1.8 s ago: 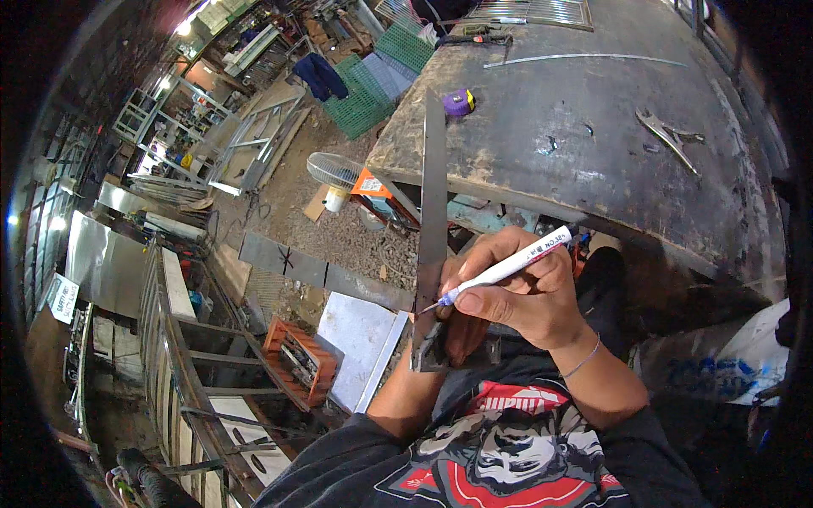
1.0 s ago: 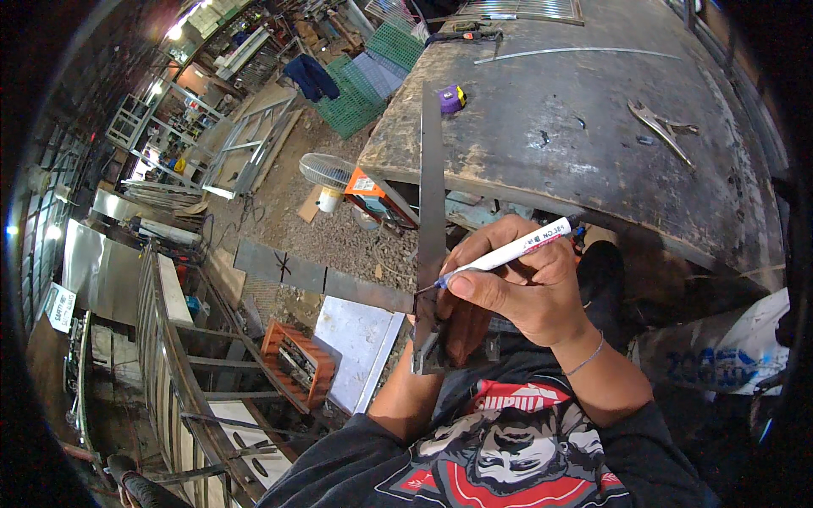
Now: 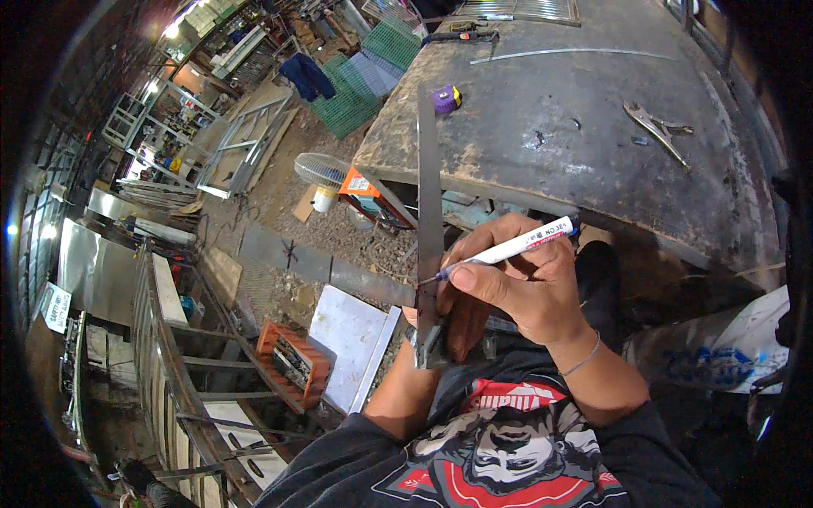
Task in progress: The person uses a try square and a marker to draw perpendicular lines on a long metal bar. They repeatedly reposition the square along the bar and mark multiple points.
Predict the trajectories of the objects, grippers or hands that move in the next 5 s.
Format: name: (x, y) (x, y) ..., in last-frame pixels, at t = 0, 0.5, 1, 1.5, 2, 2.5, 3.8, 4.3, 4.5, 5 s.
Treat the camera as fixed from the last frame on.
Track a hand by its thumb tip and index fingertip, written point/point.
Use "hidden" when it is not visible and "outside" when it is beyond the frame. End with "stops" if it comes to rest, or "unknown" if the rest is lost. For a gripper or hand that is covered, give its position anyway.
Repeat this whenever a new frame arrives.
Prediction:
steel try square: (429, 229) (410, 182) (421, 183) (447, 155) (444, 156) (447, 160) (438, 127) (446, 128) (448, 130) (447, 190)
long flat metal bar with marks: (358, 279) (452, 119) (471, 110) (526, 101) (522, 87) (530, 81) (524, 56) (529, 57) (523, 59) (377, 126)
white marker pen: (506, 249) (565, 212) (558, 205) (599, 190) (600, 194) (599, 207) (600, 184) (602, 190) (599, 194) (594, 229)
left hand: (427, 278)/(451, 284) (469, 185)/(477, 181) (479, 174)/(487, 172) (516, 212)/(517, 205) (524, 186)/(523, 190) (519, 179)/(522, 176) (520, 141)/(525, 139) (524, 148)/(529, 157) (516, 151)/(524, 163) (452, 246)/(471, 240)
right hand: (461, 275)/(462, 260) (510, 210)/(539, 174) (509, 201)/(548, 167) (529, 174)/(563, 150) (543, 171)/(568, 154) (540, 178)/(563, 170) (555, 141)/(568, 144) (560, 147)/(572, 150) (559, 158)/(571, 153) (590, 232)/(560, 201)

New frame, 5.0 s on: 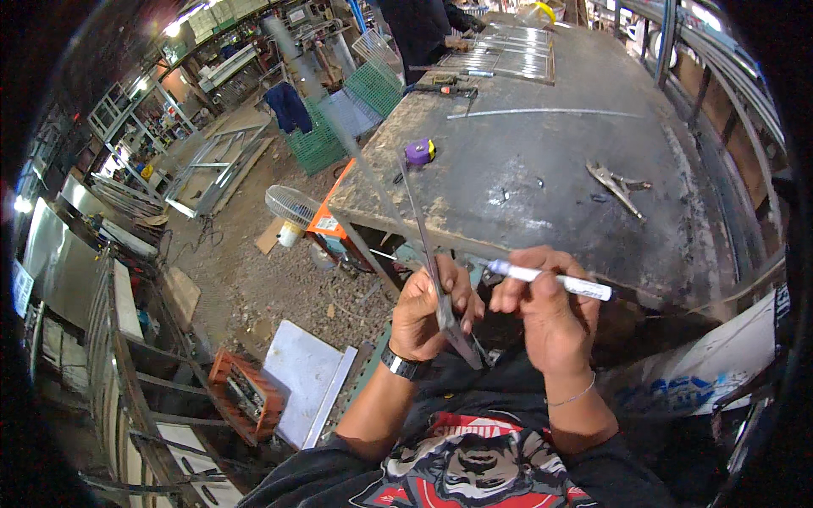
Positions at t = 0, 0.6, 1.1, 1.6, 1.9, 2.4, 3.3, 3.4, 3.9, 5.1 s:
steel try square: (423, 241) (398, 254) (403, 254) (404, 256) (405, 256) (404, 256) (404, 256) (404, 257) (405, 261) (462, 169)
long flat metal bar with marks: (368, 178) (294, 250) (313, 254) (308, 256) (309, 254) (311, 249) (313, 250) (313, 250) (353, 221) (550, 143)
white marker pen: (549, 279) (485, 307) (485, 305) (499, 304) (489, 307) (487, 312) (492, 320) (485, 322) (511, 333) (603, 219)
left hand: (425, 291)/(440, 286) (389, 314)/(405, 315) (413, 310)/(416, 314) (407, 317)/(414, 319) (411, 315)/(416, 317) (413, 314)/(417, 316) (416, 315)/(417, 316) (418, 316)/(417, 316) (418, 306)/(427, 304) (509, 266)/(510, 262)
right hand: (545, 282)/(521, 256) (452, 312)/(450, 291) (445, 308)/(447, 298) (459, 310)/(461, 295) (447, 308)/(448, 296) (444, 309)/(446, 297) (452, 317)/(453, 304) (447, 321)/(448, 308) (484, 328)/(481, 308) (555, 190)/(572, 187)

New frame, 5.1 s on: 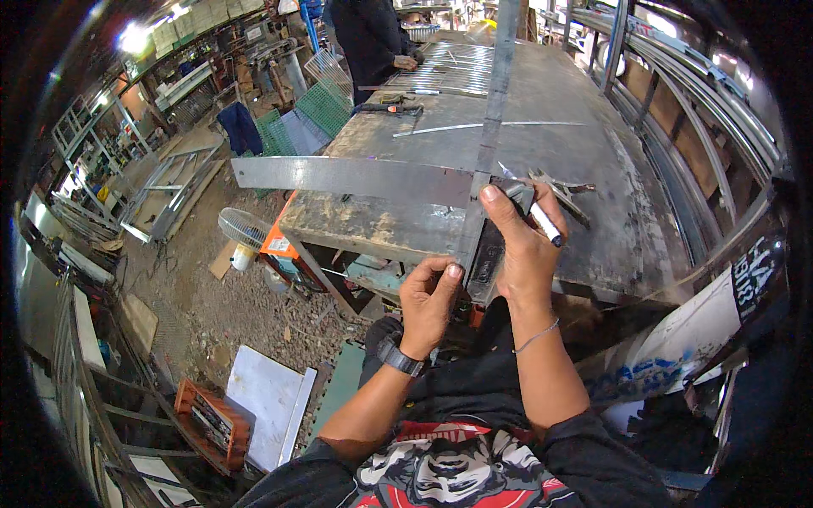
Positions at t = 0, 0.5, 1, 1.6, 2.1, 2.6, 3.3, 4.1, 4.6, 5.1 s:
steel try square: (404, 180) (392, 202) (389, 205) (387, 205) (386, 205) (386, 206) (386, 209) (355, 242) (315, 271) (285, 294)
long flat metal bar with marks: (486, 152) (481, 142) (466, 145) (464, 145) (469, 143) (469, 141) (468, 143) (372, 171) (311, 199) (268, 222)
white marker pen: (539, 216) (521, 238) (515, 237) (515, 238) (517, 238) (513, 239) (513, 242) (505, 254) (422, 199) (318, 191)
left hand: (455, 271)/(455, 267) (456, 237)/(451, 236) (449, 223)/(454, 220) (449, 224)/(452, 219) (450, 223)/(453, 222) (450, 223)/(453, 218) (448, 227)/(452, 225) (388, 264)/(399, 257) (350, 280)/(359, 278) (316, 294)/(325, 287)
right hand: (491, 194)/(507, 190) (477, 218)/(496, 211) (471, 217)/(487, 212) (468, 217)/(486, 213) (471, 215)/(487, 213) (471, 215)/(487, 214) (470, 218)/(484, 221) (484, 242)/(473, 226) (397, 214)/(426, 234) (303, 213)/(340, 207)

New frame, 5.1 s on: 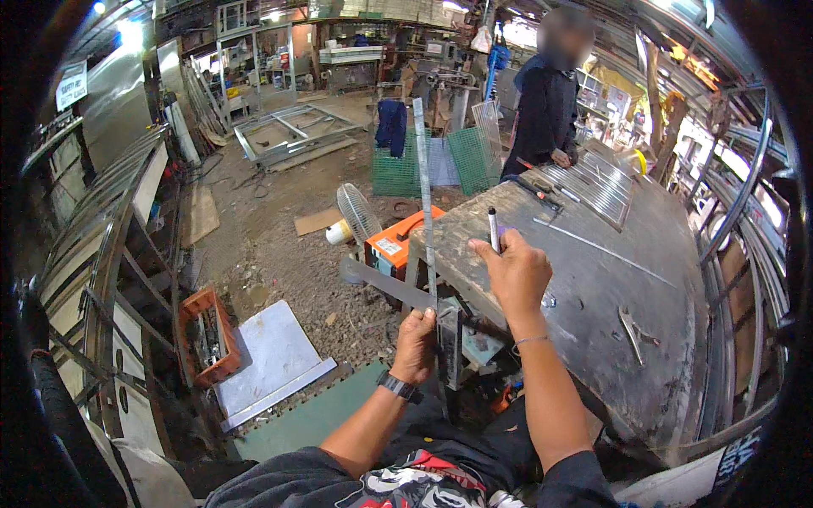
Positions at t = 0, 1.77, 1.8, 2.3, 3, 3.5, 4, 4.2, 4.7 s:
steel try square: (404, 292) (458, 307) (458, 306) (462, 310) (514, 259) (488, 248) (549, 244) (548, 260) (550, 263)
long flat metal bar with marks: (428, 229) (395, 243) (395, 243) (406, 246) (535, 231) (503, 171) (558, 152) (553, 168) (577, 218)
white marker pen: (494, 235) (516, 368) (516, 368) (530, 371) (618, 379) (615, 375) (634, 304) (637, 291) (649, 279)
left hand: (431, 309)/(440, 308) (451, 358)/(442, 358) (450, 358)/(442, 358) (452, 358)/(448, 358) (520, 276)/(528, 279) (493, 266)/(500, 270) (549, 262)/(552, 262) (559, 286)/(558, 287) (566, 287)/(565, 285)
right hand: (474, 244)/(502, 257) (489, 358)/(490, 350) (490, 357)/(492, 350) (504, 364)/(508, 353) (609, 361)/(618, 346) (614, 374)/(599, 371) (630, 303)/(620, 309) (627, 289)/(626, 298) (636, 280)/(641, 292)

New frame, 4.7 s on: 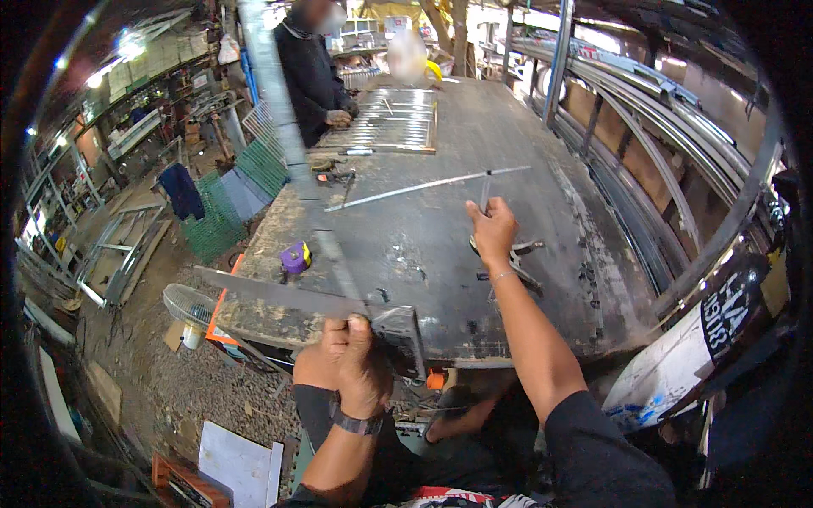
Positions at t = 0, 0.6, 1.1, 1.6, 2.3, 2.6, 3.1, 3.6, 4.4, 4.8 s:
steel try square: (318, 302) (301, 292) (309, 292) (318, 291) (335, 262) (332, 284) (332, 294) stops
long flat metal bar with marks: (318, 222) (331, 199) (352, 222) (377, 213) (404, 223) (395, 227) (388, 227) (392, 224) (391, 229) (378, 230)
white marker pen: (485, 196) (517, 225) (417, 295) (439, 290) (462, 279) (454, 299) (449, 304) (450, 308) (449, 308) (441, 315)
left hand: (353, 318)/(356, 309) (352, 304)/(360, 308) (358, 289)/(369, 295) (376, 289)/(382, 299) (396, 298)/(396, 299) (389, 297)/(384, 297) (386, 298)/(382, 290) (387, 298)/(385, 293) (385, 295)/(391, 296) (372, 295)/(382, 314)
right hand: (469, 206)/(485, 214) (497, 221)/(498, 228) (377, 288)/(388, 278) (389, 281)/(402, 278) (413, 259)/(427, 262) (406, 284)/(417, 279) (403, 290)/(415, 289) (404, 293)/(417, 293) (405, 292)/(416, 294) (403, 306)/(415, 292)

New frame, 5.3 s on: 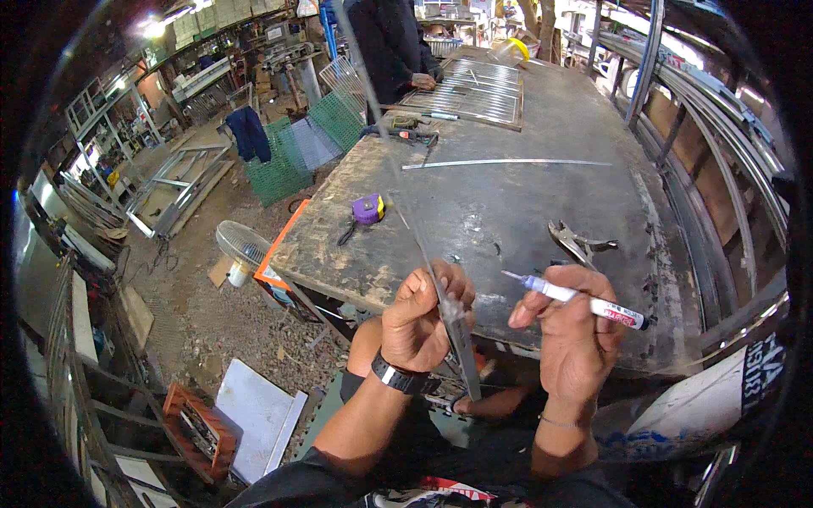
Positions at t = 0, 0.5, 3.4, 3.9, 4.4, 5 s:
steel try square: (429, 267) (414, 263) (419, 222) (446, 262) (447, 261) (436, 260)
long flat metal bar with marks: (396, 171) (287, 227) (434, 168) (524, 198) (518, 205) (273, 239)
white marker pen: (578, 300) (519, 326) hidden (571, 312) (545, 316) (464, 389)
left hand: (423, 281)/(438, 287) (406, 314)/(418, 315) (480, 299)/(475, 309) (486, 284)/(491, 283) (491, 278)/(498, 277) (439, 309)/(432, 327)
right hand: (580, 303)/(552, 268) (466, 334)/(468, 306) unknown

